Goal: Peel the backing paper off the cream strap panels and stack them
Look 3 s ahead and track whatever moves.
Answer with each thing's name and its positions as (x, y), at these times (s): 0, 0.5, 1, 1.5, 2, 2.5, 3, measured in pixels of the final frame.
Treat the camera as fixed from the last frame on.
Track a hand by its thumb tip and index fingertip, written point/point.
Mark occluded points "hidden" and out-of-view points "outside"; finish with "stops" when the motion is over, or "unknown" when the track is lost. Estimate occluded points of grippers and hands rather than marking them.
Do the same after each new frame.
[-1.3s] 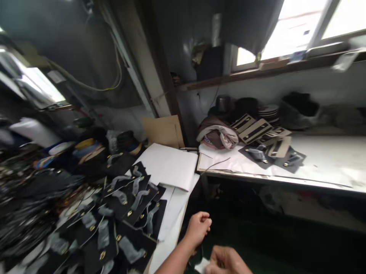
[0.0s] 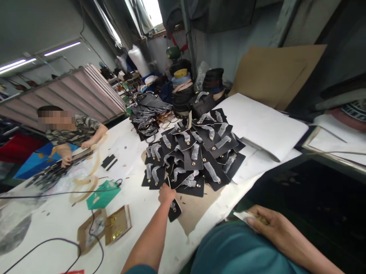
cream panel with black straps: (173, 204) (196, 203) (269, 214) (287, 218) (264, 198) (299, 217) (301, 207)
small white backing paper strip: (243, 216) (234, 203) (256, 187) (284, 202) (323, 222) (316, 224) (312, 233)
left hand: (173, 191)/(167, 186) (189, 192)/(190, 185) (264, 196)/(261, 184) (277, 186)/(273, 189) (256, 169)/(245, 166) (276, 201)/(267, 195) (285, 199)/(267, 187)
right hand: (246, 216)/(248, 225) (240, 203)/(244, 211) (264, 188)/(265, 197) (285, 194)/(288, 206) (341, 237)/(338, 247) (331, 229)/(323, 234) (319, 236)/(324, 244)

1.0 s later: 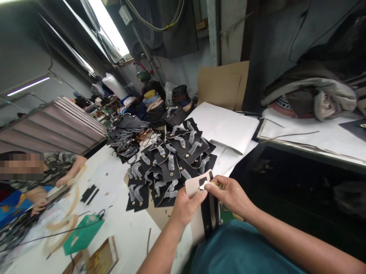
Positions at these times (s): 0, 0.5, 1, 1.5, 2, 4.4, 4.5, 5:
cream panel with black straps: (204, 205) (226, 205) (217, 193) (237, 202) (236, 193) hidden hidden hidden
small white backing paper strip: (204, 186) (220, 193) (241, 201) (249, 204) (249, 212) (272, 207) (262, 204) (220, 200)
left hand: (206, 192)/(208, 182) (224, 180)/(224, 183) (211, 169)/(207, 168) (229, 193)/(227, 190) (229, 190)/(222, 183) (261, 175)/(256, 172) (239, 183)/(236, 181) (185, 179)/(182, 172)
right hand: (207, 185)/(214, 192) (229, 186)/(234, 195) (248, 209)/(253, 218) (255, 205)/(257, 211) (250, 213)/(259, 219) (274, 208)/(281, 217) (264, 205)/(274, 215) (221, 200)/(234, 205)

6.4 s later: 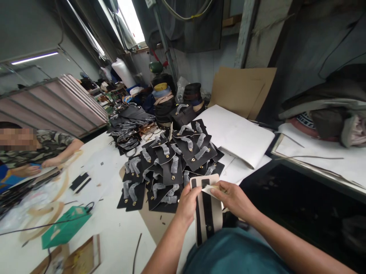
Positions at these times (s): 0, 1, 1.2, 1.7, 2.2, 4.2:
cream panel with black straps: (207, 208) (208, 210) (205, 210) (208, 207) (213, 198) hidden
small white backing paper strip: (208, 190) (219, 203) (217, 211) (218, 222) (218, 218) hidden
left hand: (202, 186)/(202, 179) (207, 194)/(205, 189) (205, 201)/(203, 197) (205, 208)/(206, 211) (213, 209)/(217, 211) (249, 155)/(245, 156)
right hand: (211, 189)/(216, 196) (218, 204)/(219, 207) (219, 209)/(221, 212) (217, 219)/(223, 223) (218, 217)/(227, 223) (239, 199)/(237, 197)

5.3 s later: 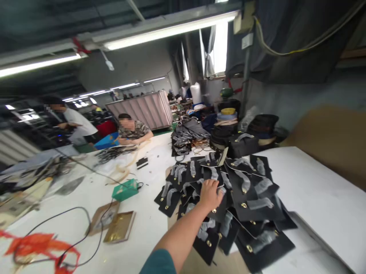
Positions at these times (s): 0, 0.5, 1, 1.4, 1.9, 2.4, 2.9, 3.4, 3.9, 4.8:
cream panel with black straps: hidden hidden (244, 207) outside outside outside outside outside outside outside
left hand: (220, 192)/(219, 182) (213, 181)/(214, 179) (241, 185)/(241, 179) (306, 256)/(303, 245) outside (306, 261)/(303, 257) (288, 271)/(277, 250) outside outside outside

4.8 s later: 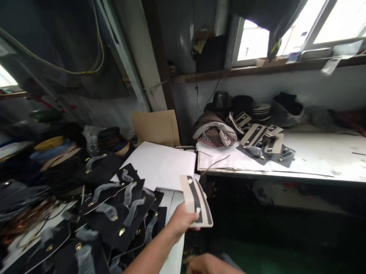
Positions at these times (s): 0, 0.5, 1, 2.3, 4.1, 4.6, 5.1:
left hand: (202, 213)/(201, 205) (199, 183)/(196, 180) outside outside outside outside outside

